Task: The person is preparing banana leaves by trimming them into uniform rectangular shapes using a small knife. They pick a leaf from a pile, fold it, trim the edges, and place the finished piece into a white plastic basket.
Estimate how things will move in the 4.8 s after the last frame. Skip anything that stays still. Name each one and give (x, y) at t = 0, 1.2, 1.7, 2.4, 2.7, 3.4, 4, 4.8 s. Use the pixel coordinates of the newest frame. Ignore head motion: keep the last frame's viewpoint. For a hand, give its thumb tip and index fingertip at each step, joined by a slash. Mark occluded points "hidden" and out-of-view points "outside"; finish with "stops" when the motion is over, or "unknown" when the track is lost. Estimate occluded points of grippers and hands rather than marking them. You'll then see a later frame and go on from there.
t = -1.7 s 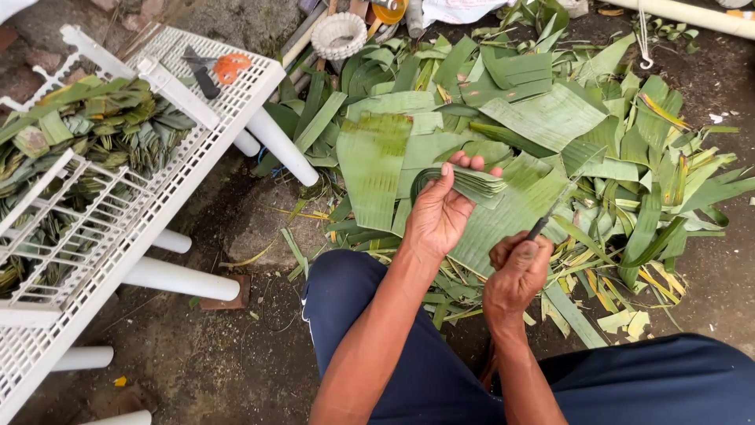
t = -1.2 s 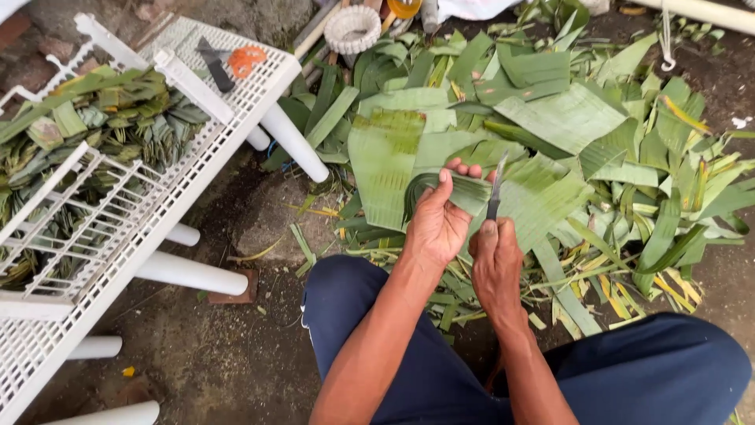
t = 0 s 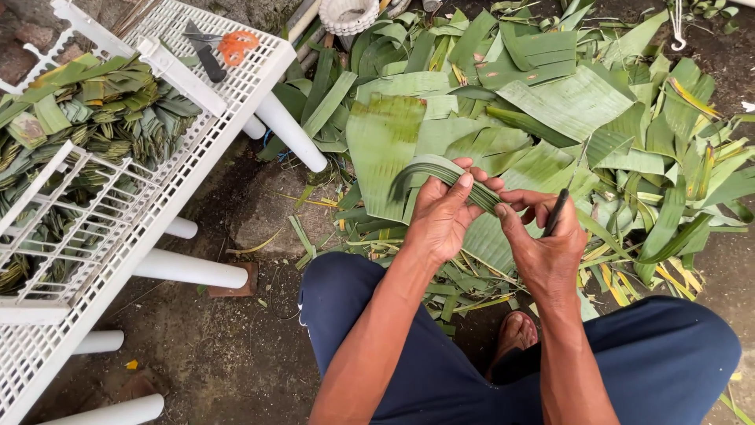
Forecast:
small black-handled knife: (558, 207) (533, 216) (526, 224) (486, 199) (505, 206) (555, 199) (561, 198) (496, 197)
stack of banana leaf strips: (448, 172) (465, 176) (463, 180) (454, 177) (453, 178) (456, 163) (457, 171) (452, 175)
left hand: (469, 177)/(469, 162) (460, 168)/(472, 154) (456, 172)/(470, 159) (456, 172)/(470, 160) (454, 176)/(468, 164) (490, 196)/(491, 167) (478, 190)/(481, 162) (454, 174)/(465, 156)
right hand: (502, 206)/(539, 232) (525, 224)/(503, 224) (510, 231)/(494, 226) (486, 225)/(473, 227) (497, 228)/(484, 228) (511, 211)/(526, 230) (512, 209)/(530, 225) (494, 220)/(480, 241)

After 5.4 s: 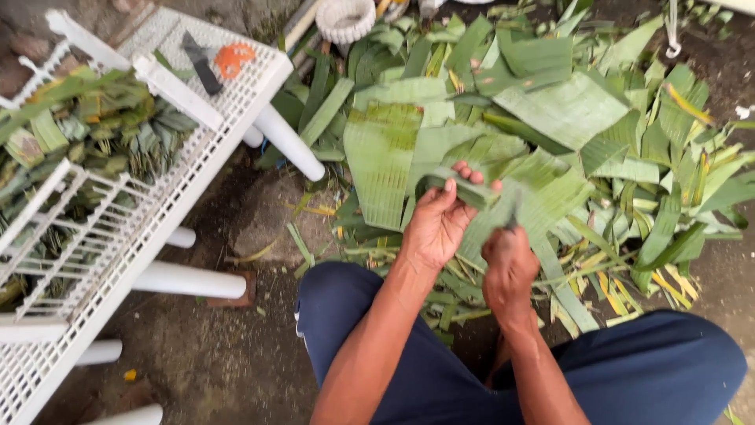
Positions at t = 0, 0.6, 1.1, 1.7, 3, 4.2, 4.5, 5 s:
small black-handled knife: (513, 216) (542, 203) (524, 244) (497, 255) (497, 253) (513, 190) (513, 200) (510, 202)
stack of banana leaf strips: (458, 187) (461, 189) (461, 212) (440, 203) (479, 230) (511, 165) (509, 173) (498, 182)
left hand: (455, 182)/(467, 165) (470, 195)/(479, 172) (457, 202)/(471, 191) (445, 215)/(453, 212) (470, 248)/(475, 234) (457, 163)/(505, 195) (463, 185)/(509, 205) (477, 224)/(488, 192)
right hand: (509, 235)/(487, 252) (519, 216)/(506, 232) (489, 240)/(508, 258) (460, 265)/(481, 268) (505, 235)/(513, 281) (526, 198)/(512, 173) (523, 210)/(508, 183) (521, 210)/(509, 196)

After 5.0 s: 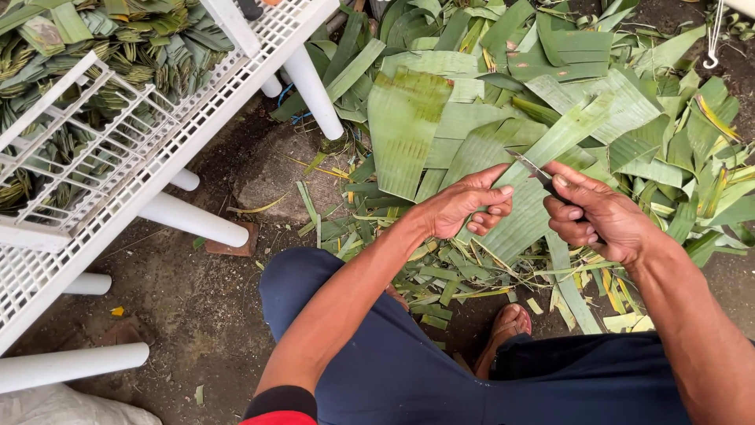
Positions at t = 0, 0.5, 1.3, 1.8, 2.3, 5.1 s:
small black-handled knife: (545, 177) (542, 182) (541, 190) (540, 196) (538, 201) hidden
stack of banana leaf strips: (537, 153) (538, 158) (491, 219) (490, 228) (486, 235) (547, 154)
left hand: (511, 193)/(523, 164) (514, 196)/(527, 180) (508, 160)/(524, 208) (519, 200)/(519, 213) (523, 219)/(519, 228) outside
right hand: (556, 185)/(544, 171) (557, 189)/(540, 170) (546, 206)/(521, 171) (541, 210)/(557, 215) (543, 215)/(553, 235) (548, 183)/(545, 191)

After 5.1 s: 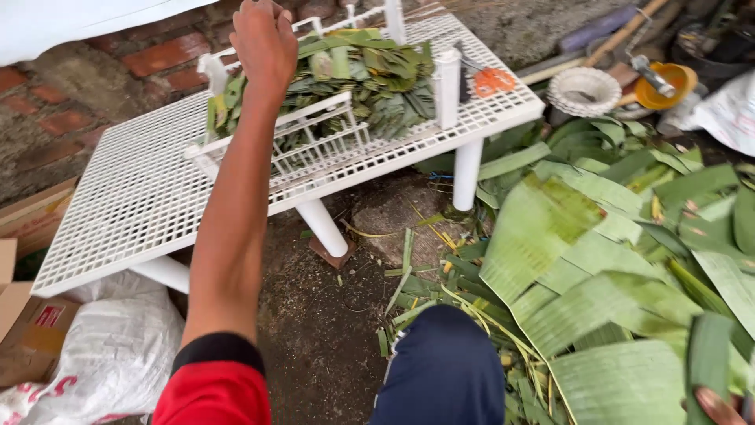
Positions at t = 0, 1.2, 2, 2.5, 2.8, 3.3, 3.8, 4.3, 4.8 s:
small black-handled knife: hidden (716, 418) (690, 385) (710, 408) (700, 405) outside (652, 388) (674, 398) outside
stack of banana leaf strips: (709, 360) (642, 358) (644, 370) (663, 398) (662, 412) (671, 324) (582, 276) (615, 279) (721, 382)
left hand: (286, 16)/(282, 34) (651, 365)/(659, 365) (641, 385)/(651, 373) (637, 410)/(653, 402) outside/(663, 415) (662, 380)/(658, 353) (599, 296)/(605, 281) (615, 307)/(634, 313) (673, 417)/(671, 418)
right hand: (695, 395)/(686, 399) outside (709, 421)/(694, 392) (672, 424)/(673, 393) (679, 424)/outside (735, 392)/(723, 399) (611, 361)/(601, 372) (654, 404)/(633, 388) (675, 375)/outside

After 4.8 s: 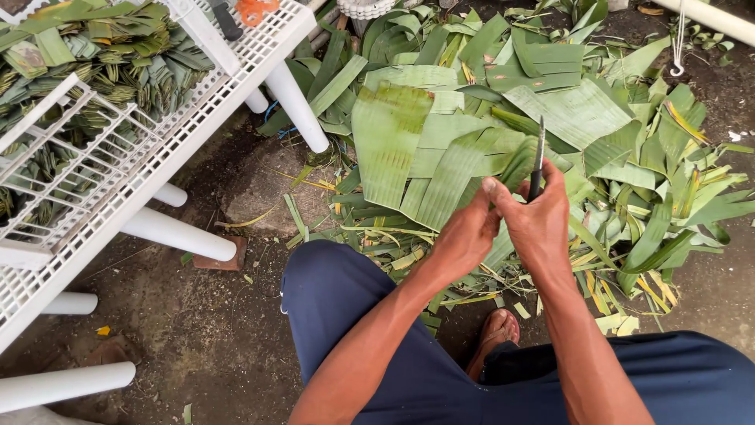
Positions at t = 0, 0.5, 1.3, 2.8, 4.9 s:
small black-handled knife: (538, 165) (538, 167) (521, 213) (485, 198) (574, 169)
stack of banana leaf strips: (513, 171) (487, 169) (497, 208) (472, 229) hidden
left hand: (496, 214)/(497, 216) (478, 191)/(493, 194) (489, 213)/(506, 220) (487, 195)/(493, 226) (412, 220)/(402, 202)
right hand: (488, 185)/(541, 164) (539, 178)/(543, 146) (532, 219)/(530, 213) (521, 228)/(493, 194) (567, 186)/(562, 184)

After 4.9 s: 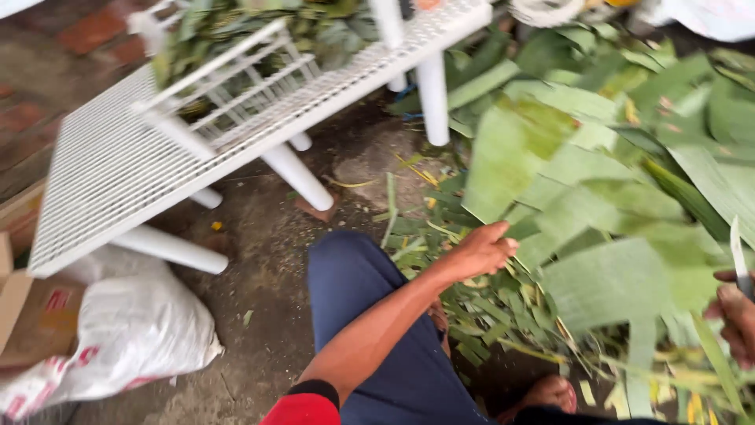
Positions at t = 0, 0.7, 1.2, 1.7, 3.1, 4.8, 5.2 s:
small black-handled knife: (742, 269) (689, 261) (656, 256) (655, 261) hidden hidden (578, 25)
broad ribbed banana leaf piece: (619, 281) (619, 281) (619, 281) (619, 281) (619, 281) (699, 222) (714, 232)

